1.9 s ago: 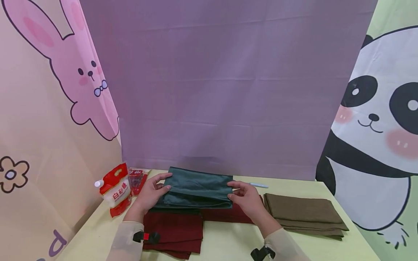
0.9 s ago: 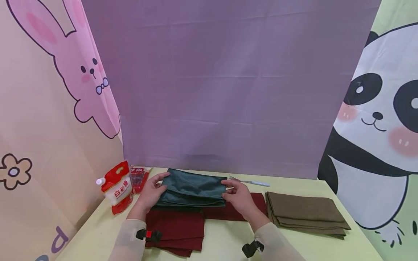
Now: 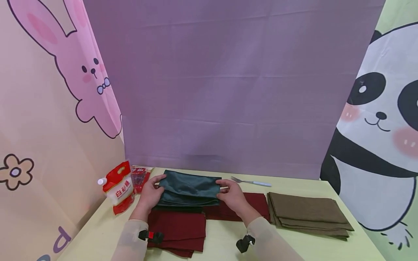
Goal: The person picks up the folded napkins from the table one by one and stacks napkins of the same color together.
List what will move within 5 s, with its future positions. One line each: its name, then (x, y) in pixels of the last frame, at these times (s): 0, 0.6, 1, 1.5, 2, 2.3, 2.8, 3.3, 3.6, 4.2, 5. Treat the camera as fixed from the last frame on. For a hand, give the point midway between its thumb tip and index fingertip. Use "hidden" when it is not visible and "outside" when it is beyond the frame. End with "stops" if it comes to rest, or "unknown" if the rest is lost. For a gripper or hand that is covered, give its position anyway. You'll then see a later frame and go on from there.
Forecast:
dark green folded napkin: (189, 188) (186, 189) (183, 189) (179, 190) stops
left hand: (175, 179) (171, 180) (168, 180) (165, 181) (164, 181) stops
right hand: (224, 186) (219, 187) (215, 188) (211, 189) (208, 190) stops

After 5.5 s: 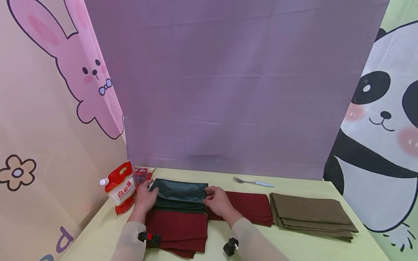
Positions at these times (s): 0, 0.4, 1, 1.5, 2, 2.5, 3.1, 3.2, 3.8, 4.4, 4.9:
left hand: (166, 181) (171, 176) (172, 181) (167, 193) (162, 199) (160, 201) (160, 205) (160, 205) (159, 206) stops
right hand: (212, 192) (213, 193) (214, 196) (215, 199) (216, 204) (215, 207) (214, 210) (213, 211) (212, 214) stops

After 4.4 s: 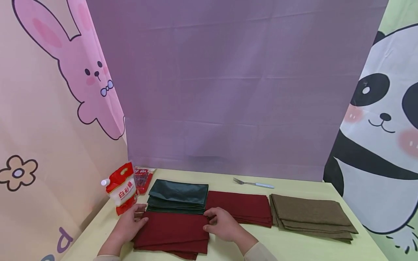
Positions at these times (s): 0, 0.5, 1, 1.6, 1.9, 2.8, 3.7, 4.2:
dark red folded napkin: (174, 232) (176, 234) (178, 238) (178, 238) (178, 238) (180, 237) (187, 234) (192, 234)
left hand: (158, 208) (159, 210) (162, 214) (164, 216) (164, 217) (165, 216) (169, 213) (171, 211)
right hand: (212, 217) (213, 218) (215, 221) (216, 224) (216, 224) (219, 224) (223, 217) (226, 217)

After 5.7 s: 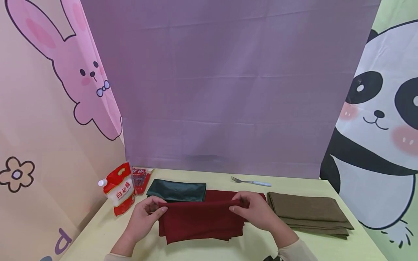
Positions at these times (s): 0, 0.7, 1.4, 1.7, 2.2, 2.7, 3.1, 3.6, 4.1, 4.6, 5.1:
dark red folded napkin: (201, 221) (208, 214) (215, 208) (219, 207) (224, 204) (229, 203) (233, 202) (236, 203) stops
left hand: (176, 202) (182, 194) (189, 187) (193, 186) (198, 183) (203, 182) (208, 181) (212, 182) stops
right hand: (238, 204) (245, 197) (252, 191) (255, 189) (260, 187) (263, 185) (267, 185) (270, 185) (270, 186) (271, 189) (271, 191)

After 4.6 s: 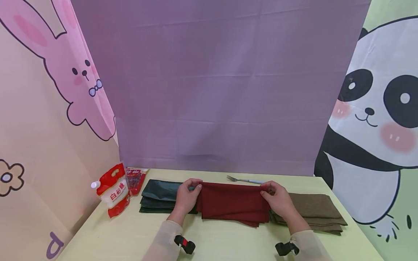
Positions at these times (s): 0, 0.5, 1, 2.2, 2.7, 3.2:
left hand: (210, 181) (210, 181) (210, 181) (215, 187) (214, 190) (215, 191)

